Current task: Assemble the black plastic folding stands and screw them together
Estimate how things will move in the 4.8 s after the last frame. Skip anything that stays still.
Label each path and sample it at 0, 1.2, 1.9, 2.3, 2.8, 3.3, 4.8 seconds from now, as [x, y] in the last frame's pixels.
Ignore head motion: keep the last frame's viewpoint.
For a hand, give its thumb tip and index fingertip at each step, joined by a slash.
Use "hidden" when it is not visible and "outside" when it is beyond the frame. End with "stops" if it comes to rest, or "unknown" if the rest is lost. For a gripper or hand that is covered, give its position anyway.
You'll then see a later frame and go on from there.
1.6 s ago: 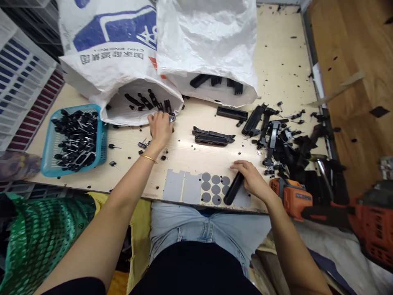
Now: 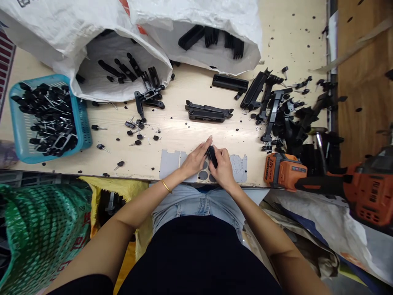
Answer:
black plastic channel bar: [212, 157] [213, 163] [196, 145] [208, 149] [211, 164] [212, 171] [198, 169]
short black ball-end link: [204, 153] [200, 150] [184, 168] [202, 176] [213, 198] [209, 208] [191, 202]
long black clamp arm: hidden hidden [231, 152] [223, 141] [241, 145] [248, 146] [229, 150]
left hand: [206, 155]/[213, 138] [201, 151]/[208, 142] [194, 147]/[197, 140] [208, 150]/[207, 148] [214, 164]/[215, 159] [217, 171]/[216, 169] [200, 170]/[202, 166]
right hand: [211, 161]/[210, 144] [219, 153]/[220, 138] [245, 153]/[240, 152] [219, 148]/[225, 152] [236, 133]/[225, 147] [244, 135]/[237, 152] [252, 141]/[222, 147]

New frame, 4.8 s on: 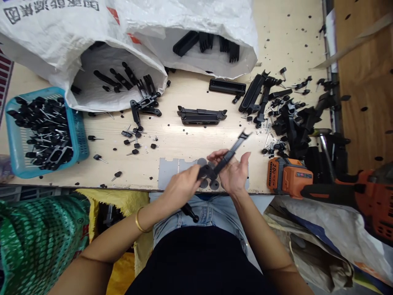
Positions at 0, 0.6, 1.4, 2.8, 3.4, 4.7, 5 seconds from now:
black plastic channel bar: [196, 177] [185, 159] [202, 157] [209, 153] stops
short black ball-end link: [190, 213] [179, 184] hidden [190, 164] [190, 164] [192, 168] [188, 163]
long black clamp arm: [228, 157] [217, 141] [236, 158] [240, 163] stops
black-knob thumb screw: hidden hidden hidden [147, 142] [165, 142] [194, 152] [189, 147]
left hand: [199, 179]/[200, 174] [189, 158]/[191, 153] [216, 173]/[216, 153] [155, 141]/[150, 132] [165, 146]/[168, 141] [189, 153]/[193, 154] [193, 152]/[195, 147]
right hand: [252, 148]/[221, 154] [255, 138]/[250, 131] [218, 165]/[215, 154] [276, 110]/[275, 106] [237, 154]/[237, 151] [229, 165]/[225, 154] [226, 168]/[224, 153]

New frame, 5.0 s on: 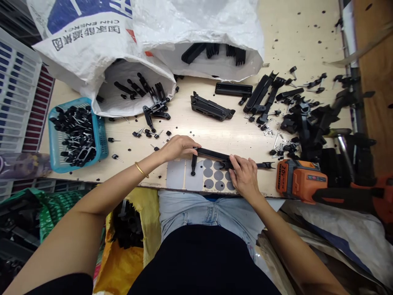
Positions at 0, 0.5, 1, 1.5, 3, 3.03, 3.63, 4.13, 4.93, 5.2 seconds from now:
black plastic channel bar: [215, 156] [213, 151] [212, 147] [217, 153] [219, 180] [222, 170] [213, 120] [208, 120] stops
black plastic channel bar: [233, 89] [233, 89] [233, 89] [233, 89] [233, 89] [233, 89] [240, 89] [224, 161] [223, 162] [227, 165]
short black ball-end link: [194, 164] [195, 158] [197, 151] hidden hidden hidden hidden hidden hidden hidden
short black ball-end link: hidden hidden hidden hidden hidden hidden hidden hidden [206, 160] [218, 163]
long black clamp arm: [249, 166] [248, 160] [247, 157] [247, 158] [243, 179] [244, 172] hidden hidden hidden hidden
left hand: [199, 153]/[201, 148] [200, 161]/[192, 144] [200, 158]/[194, 141] [212, 157]/[211, 140] [239, 189]/[238, 152] [236, 177]/[236, 146] [227, 128]/[223, 100] [158, 108]/[153, 102] [209, 165]/[204, 151] [219, 166]/[222, 155]
right hand: [232, 169]/[229, 154] [206, 154]/[197, 142] [209, 151]/[196, 140] [223, 165]/[222, 148] unknown

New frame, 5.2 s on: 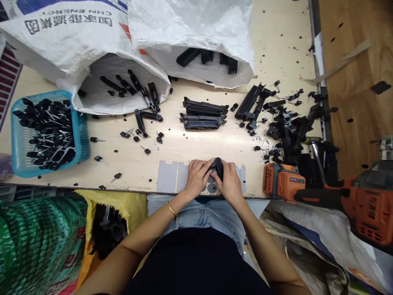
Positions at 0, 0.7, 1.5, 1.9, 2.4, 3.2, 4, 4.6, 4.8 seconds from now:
black plastic channel bar: [219, 169] [219, 171] [219, 170] [215, 174] [218, 176] [213, 175] [210, 188] [207, 186] [199, 167]
short black ball-end link: [212, 166] [211, 164] [211, 164] [200, 164] [206, 178] [217, 208] [210, 219] [203, 217] [185, 184]
long black clamp arm: [254, 102] [254, 102] [254, 102] [254, 102] [258, 108] [242, 151] [236, 159] [241, 165] [230, 166]
left hand: [212, 170]/[216, 159] [210, 163]/[214, 156] [215, 163]/[220, 158] [203, 165]/[207, 155] [212, 171]/[218, 172] [218, 176]/[219, 171] [208, 188]/[208, 185] [207, 185]/[208, 182] [203, 167]/[207, 164]
right hand: [216, 173]/[220, 161] [218, 174]/[216, 160] [218, 174]/[217, 159] [242, 140]/[242, 134] [248, 113]/[254, 113] [234, 154]/[231, 168] [227, 164]/[222, 178] [229, 167]/[223, 176] [235, 171]/[234, 177]

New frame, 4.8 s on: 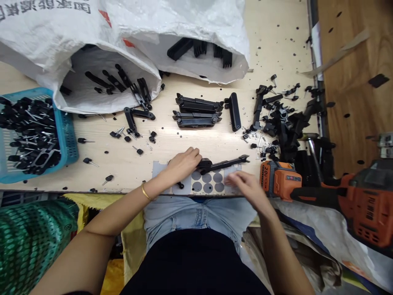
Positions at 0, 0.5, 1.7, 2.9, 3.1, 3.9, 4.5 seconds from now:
black plastic channel bar: [193, 166] [199, 159] [199, 160] [197, 157] [198, 158] [194, 156] [192, 162]
short black ball-end link: [179, 184] [182, 169] [182, 168] [179, 162] [180, 160] [181, 160] [175, 175]
long black clamp arm: [225, 164] [231, 168] [232, 169] [231, 165] [229, 167] [226, 168] [223, 178]
black-knob thumb screw: [152, 138] [154, 133] [177, 150] hidden hidden hidden hidden
left hand: [198, 165]/[202, 163] [157, 136]/[158, 130] [175, 153]/[180, 153] [181, 170]/[173, 155] [179, 169]/[172, 153] [180, 166]/[172, 151] [178, 170]/[200, 161]
right hand: [230, 169]/[229, 175] [250, 137]/[253, 131] [219, 172]/[213, 159] [217, 171]/[211, 158] [207, 169]/[199, 152] [187, 162]/[173, 147] [213, 184]/[213, 177]

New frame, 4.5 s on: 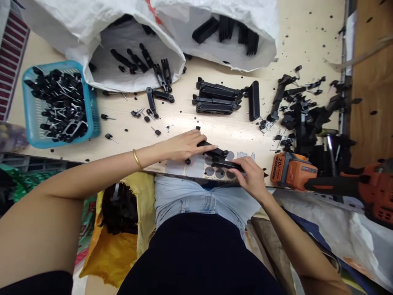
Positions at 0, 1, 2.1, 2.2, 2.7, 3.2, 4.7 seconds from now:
black plastic channel bar: [208, 147] [222, 173] [212, 123] stops
black plastic channel bar: [254, 101] [254, 101] [256, 139] [247, 155] [225, 156] [220, 157] [227, 168]
short black ball-end link: [151, 102] [151, 102] [151, 102] [160, 110] [207, 149] [211, 152] hidden
left hand: [194, 154]/[217, 147] [243, 179]/[241, 149] [188, 108]/[187, 91] [164, 102]/[157, 85] [205, 146]/[205, 140] [213, 151]/[214, 144] [217, 160]/[228, 158]
right hand: [228, 169]/[228, 163] [240, 153]/[211, 150] [257, 141]/[260, 141] [249, 158]/[252, 156] [223, 157]/[225, 148] [219, 159]/[218, 145] unknown

